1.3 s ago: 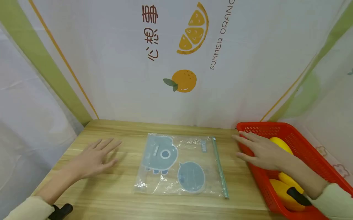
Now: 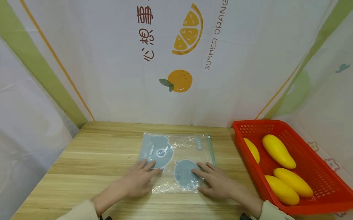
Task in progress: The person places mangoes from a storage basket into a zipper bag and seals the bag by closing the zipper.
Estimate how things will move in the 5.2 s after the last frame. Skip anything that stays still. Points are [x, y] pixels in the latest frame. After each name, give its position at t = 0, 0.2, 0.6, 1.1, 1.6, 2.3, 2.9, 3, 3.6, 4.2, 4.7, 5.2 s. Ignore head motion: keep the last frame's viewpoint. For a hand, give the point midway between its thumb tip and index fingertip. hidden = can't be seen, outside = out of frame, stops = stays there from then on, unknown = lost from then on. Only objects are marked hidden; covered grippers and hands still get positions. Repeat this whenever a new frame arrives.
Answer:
clear zipper bag with blue print: [176, 162] [175, 161] [172, 160] [166, 158] [162, 158] [161, 158] [160, 157] [160, 157] stops
left hand: [154, 179] [162, 179] [166, 178] [164, 176] [171, 176] [193, 173] [195, 171] [194, 170] [193, 169] [191, 169] [191, 169] [188, 169]
right hand: [192, 179] [190, 178] [188, 177] [186, 171] [187, 163] [191, 153] [192, 152] [193, 151] [196, 150] [194, 151] stops

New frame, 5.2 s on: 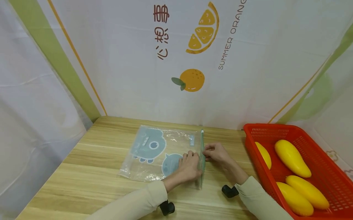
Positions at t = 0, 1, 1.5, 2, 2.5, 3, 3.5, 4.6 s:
clear zipper bag with blue print: [166, 155] [165, 151] [165, 151] [164, 152] [158, 154] [158, 152] [152, 150] [151, 150]
left hand: [196, 168] [185, 154] [173, 147] [176, 154] [178, 153] [169, 150] [164, 147] [164, 149]
right hand: [201, 153] [201, 154] [201, 155] [198, 156] [194, 157] [195, 155] [195, 140] [217, 137]

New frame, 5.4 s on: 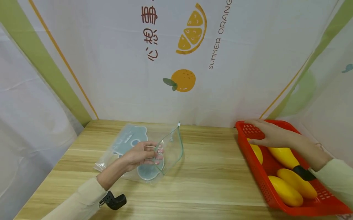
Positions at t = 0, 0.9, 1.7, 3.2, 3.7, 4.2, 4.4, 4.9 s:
yellow mango: [286, 191] [286, 191] [286, 191] hidden [280, 185] [280, 170] [281, 165] [278, 155]
right hand: [244, 133] [260, 155] [269, 175] unknown

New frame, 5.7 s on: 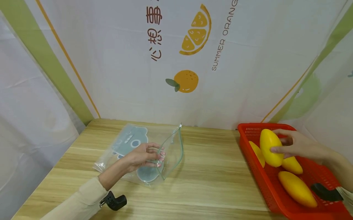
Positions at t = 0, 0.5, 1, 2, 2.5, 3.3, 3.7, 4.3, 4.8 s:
yellow mango: [271, 148] [263, 144] [252, 141] [234, 139] [225, 138] [217, 139] [208, 138] [198, 139] [190, 141]
right hand: [268, 142] [262, 137] [249, 136] [229, 135] [220, 133] [212, 134] [204, 135] [194, 136] [185, 137]

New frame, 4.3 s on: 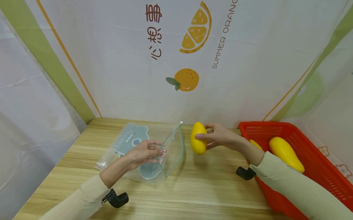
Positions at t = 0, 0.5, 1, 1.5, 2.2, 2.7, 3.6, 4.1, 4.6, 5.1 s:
yellow mango: [199, 138] [191, 140] [185, 141] [182, 143] [180, 144] [174, 151] [174, 151] [174, 151] [174, 151] [172, 151]
left hand: [159, 149] [160, 149] [161, 148] [161, 147] [162, 145] [159, 143] [157, 143] [157, 144] [157, 141] [156, 133]
right hand: [194, 134] [186, 136] [181, 137] [177, 140] [177, 139] [186, 136] [223, 136] [239, 134] [254, 136] [264, 136]

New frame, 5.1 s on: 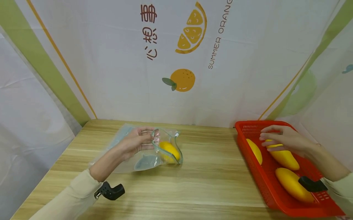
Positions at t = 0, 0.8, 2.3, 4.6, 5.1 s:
clear zipper bag with blue print: [138, 149] [138, 143] [133, 152] stops
yellow mango: [169, 152] [165, 150] [163, 150] stops
left hand: [152, 134] [149, 123] [145, 141] [143, 146] [143, 147]
right hand: [260, 135] [264, 138] [274, 150] unknown

